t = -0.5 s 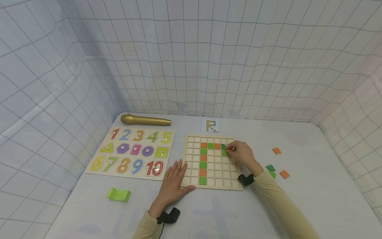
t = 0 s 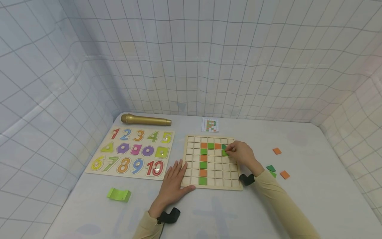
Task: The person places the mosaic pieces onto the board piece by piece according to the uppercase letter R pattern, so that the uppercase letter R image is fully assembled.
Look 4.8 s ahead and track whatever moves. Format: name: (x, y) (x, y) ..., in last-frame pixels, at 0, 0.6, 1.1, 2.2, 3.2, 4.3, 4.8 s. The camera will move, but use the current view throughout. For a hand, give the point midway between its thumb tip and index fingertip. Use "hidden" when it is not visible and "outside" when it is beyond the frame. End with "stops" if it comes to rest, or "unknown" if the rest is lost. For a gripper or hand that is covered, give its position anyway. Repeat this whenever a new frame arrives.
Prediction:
right hand: (220, 153) (220, 153) (237, 148) (266, 161) (263, 168) (264, 168) (262, 166)

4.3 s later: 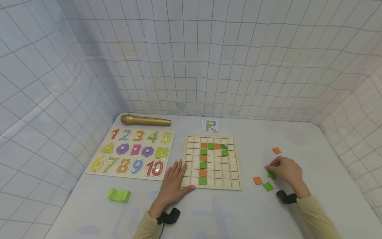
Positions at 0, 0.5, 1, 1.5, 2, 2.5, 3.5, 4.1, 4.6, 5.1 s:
dark green quarter-circle tile: (269, 168) (271, 164) (256, 158) (230, 157) (224, 159) stops
right hand: (264, 168) (261, 165) (248, 159) (226, 156) (220, 157) (219, 158) (219, 159) (234, 155) (252, 160) (261, 164)

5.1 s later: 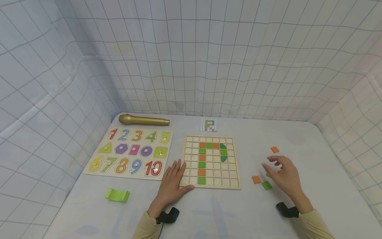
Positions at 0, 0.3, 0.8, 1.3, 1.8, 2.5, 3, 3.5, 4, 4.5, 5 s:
light green square tile: (268, 175) (268, 175) (270, 173) (271, 173) (270, 173) (269, 173) (251, 159) (220, 154) (210, 157) stops
right hand: (260, 163) (263, 165) (263, 169) (262, 173) (263, 175) (262, 174) (246, 161) (216, 154) (206, 156) stops

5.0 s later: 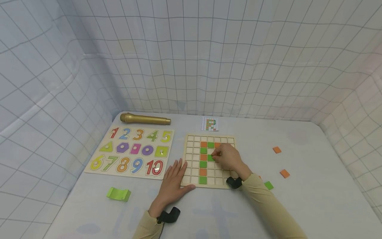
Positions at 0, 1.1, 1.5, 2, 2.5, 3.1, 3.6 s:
right hand: (206, 157) (225, 144) (252, 134) (265, 136) (270, 142) (270, 150) (271, 152)

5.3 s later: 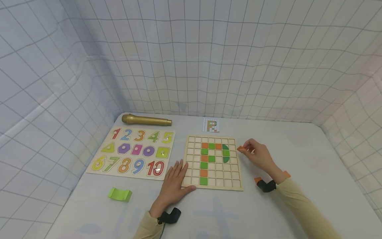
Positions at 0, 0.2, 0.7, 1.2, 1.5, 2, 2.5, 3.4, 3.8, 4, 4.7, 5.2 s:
orange square tile: (242, 149) (232, 151) (221, 158) stops
right hand: (236, 150) (226, 152) (215, 158) (213, 160) (213, 159) (212, 160) (212, 161) (249, 156) (269, 161) (273, 162) (276, 170) (277, 176)

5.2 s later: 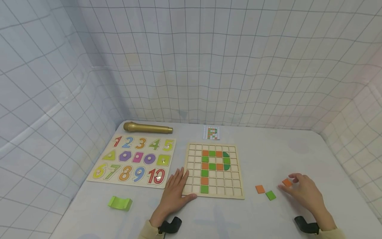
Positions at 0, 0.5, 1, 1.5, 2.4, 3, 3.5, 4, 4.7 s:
orange square tile: (287, 183) (287, 183) (286, 182) (285, 181) (248, 167) (221, 168) (214, 173) stops
right hand: (278, 182) (279, 184) (280, 182) (279, 182) (242, 169) (214, 171) (207, 174) stops

